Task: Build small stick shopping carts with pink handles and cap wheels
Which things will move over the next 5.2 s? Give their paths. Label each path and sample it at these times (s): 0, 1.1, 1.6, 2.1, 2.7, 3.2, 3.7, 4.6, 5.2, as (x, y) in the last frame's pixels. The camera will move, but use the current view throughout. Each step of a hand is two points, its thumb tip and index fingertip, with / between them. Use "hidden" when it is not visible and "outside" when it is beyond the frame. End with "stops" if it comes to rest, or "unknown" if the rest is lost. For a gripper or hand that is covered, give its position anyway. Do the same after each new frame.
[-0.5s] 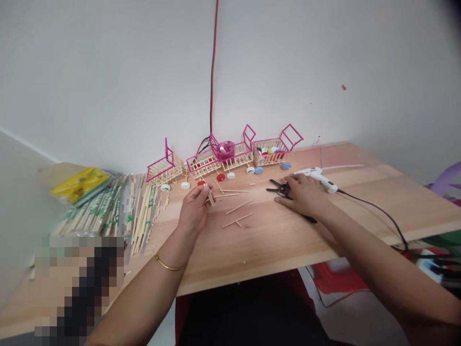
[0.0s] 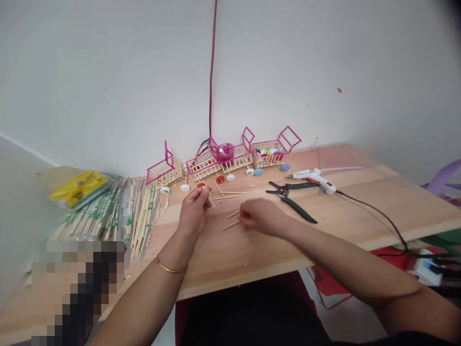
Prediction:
long wooden stick: (235, 212) (235, 212) (235, 212) (235, 212) (235, 212) (235, 212) (235, 212) (235, 212) (237, 200)
short wooden stick: (211, 198) hidden hidden hidden (168, 176) (217, 212) (219, 219) stops
short wooden stick: (209, 200) hidden hidden hidden hidden (214, 211) (214, 219) (216, 230) hidden
tiny wooden stick offcut: hidden (295, 138) (289, 146) (286, 138) (217, 249) (198, 279) stops
left hand: (211, 188)/(211, 189) (238, 215)/(241, 215) (238, 215)/(240, 218) (227, 201)/(228, 205) (175, 175)/(174, 184) (221, 204)/(217, 206) (218, 212)/(214, 207) (221, 220)/(218, 228) (221, 220)/(217, 229)
right hand: (244, 212)/(246, 213) (292, 141)/(291, 139) (293, 138)/(294, 144) (275, 152)/(267, 153) (215, 199)/(208, 197) (243, 210)/(241, 212) (243, 220)/(243, 224) (243, 222)/(245, 227) (242, 206)/(236, 207)

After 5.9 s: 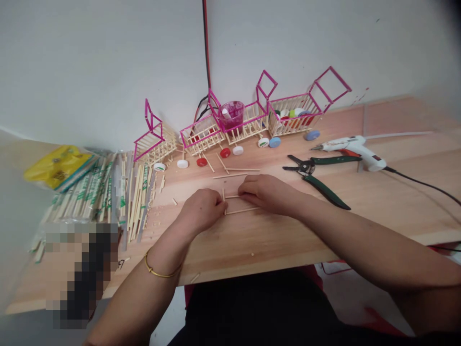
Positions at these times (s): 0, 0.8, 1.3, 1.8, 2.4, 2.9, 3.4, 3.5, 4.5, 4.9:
short wooden stick: hidden (218, 215) hidden hidden (212, 210) (211, 208) (205, 204) (202, 201) (201, 182) (201, 182)
left hand: (225, 204)/(221, 213) (224, 204)/(219, 213) (221, 209)/(218, 214) (223, 206)/(219, 213) (214, 197)/(208, 202) (206, 194)/(202, 199) (201, 193)/(202, 194) (196, 188)/(198, 188) (225, 202)/(221, 208) (224, 202)/(220, 207)
right hand: (241, 196)/(239, 198) (271, 181)/(269, 186) (270, 187)/(266, 190) (260, 190)/(257, 192) (255, 259)/(258, 259) (243, 267)/(245, 263) unknown

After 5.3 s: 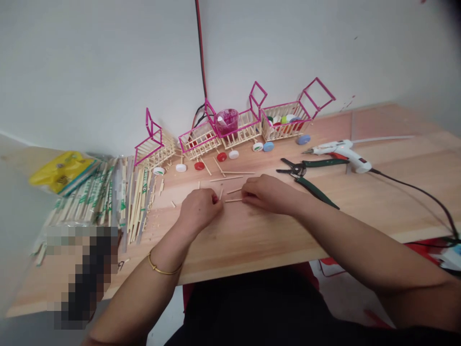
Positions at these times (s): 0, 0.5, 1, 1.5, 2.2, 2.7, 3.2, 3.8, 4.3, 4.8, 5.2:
white hot glue gun: (344, 150) (344, 150) (344, 150) (344, 149) (344, 148) (378, 124) (289, 169) (273, 192) (263, 205) stops
long wooden stick: (238, 200) (240, 189) (244, 189) stops
short wooden stick: (221, 195) (220, 187) (220, 191) (219, 192) (219, 192) (221, 197) (220, 205) (223, 209) stops
left hand: (219, 201)/(217, 205) (219, 196)/(218, 195) (223, 191)/(218, 191) (224, 195)/(219, 192) (224, 192)/(219, 190) (226, 199)/(220, 193) (221, 209)/(219, 211) (220, 206)/(228, 207) (220, 205)/(225, 206) stops
right hand: (245, 198)/(247, 201) (245, 184)/(245, 186) (251, 177)/(251, 178) (298, 156)/(294, 158) (343, 154)/(359, 161) (365, 146)/(369, 145) (289, 186)/(282, 188) (265, 209)/(266, 208) (254, 219)/(262, 215) stops

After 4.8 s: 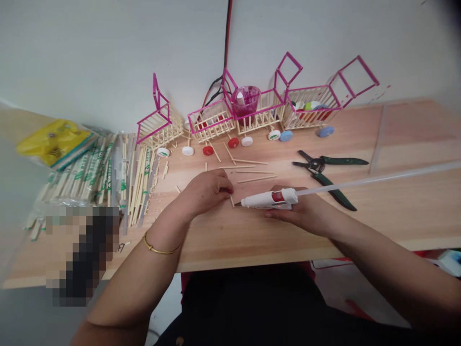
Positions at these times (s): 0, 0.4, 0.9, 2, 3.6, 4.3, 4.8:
white hot glue gun: (277, 199) (276, 199) (276, 199) (275, 199) (381, 152) (353, 158) (353, 158)
long wooden stick: (256, 179) (256, 179) (256, 179) (256, 179) (256, 179) (256, 180) (251, 197)
right hand: (264, 211)/(273, 208) (263, 210)/(273, 208) (264, 209)/(273, 208) (264, 210)/(269, 207) (370, 168)/(379, 166) (273, 180)/(265, 176) (258, 196)/(253, 197)

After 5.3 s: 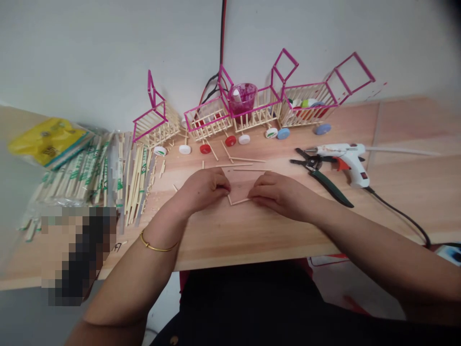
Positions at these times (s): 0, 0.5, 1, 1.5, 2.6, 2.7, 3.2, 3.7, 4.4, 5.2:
right hand: (254, 199)/(248, 201) (254, 198)/(248, 200) (254, 199)/(248, 201) (243, 202)/(240, 203) (245, 201)/(240, 202) (251, 196)/(246, 194) (266, 189)/(264, 189) (256, 197)/(253, 196) (242, 201)/(240, 203) (242, 202)/(240, 203)

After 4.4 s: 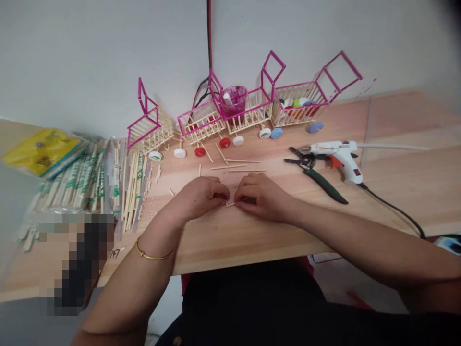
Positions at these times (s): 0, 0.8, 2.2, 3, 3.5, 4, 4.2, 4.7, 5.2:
white hot glue gun: (340, 151) (340, 151) (340, 151) (343, 153) (377, 126) (277, 147) (262, 164) (254, 175) (253, 176)
long wooden stick: (236, 203) (234, 204) (245, 199) stops
long wooden stick: (246, 171) (246, 171) (237, 184) (239, 172) stops
left hand: (223, 200)/(229, 203) (222, 200)/(229, 203) (212, 185)/(218, 185) (214, 181)/(216, 183) (215, 188)/(211, 193) (222, 194)/(210, 199) stops
right hand: (238, 203)/(236, 204) (237, 203)/(236, 205) (246, 179)/(244, 181) (345, 157)/(356, 151) (348, 154)/(352, 150) (266, 170)/(264, 171) (256, 183)/(253, 180) (253, 189)/(253, 189) (251, 189)/(252, 188)

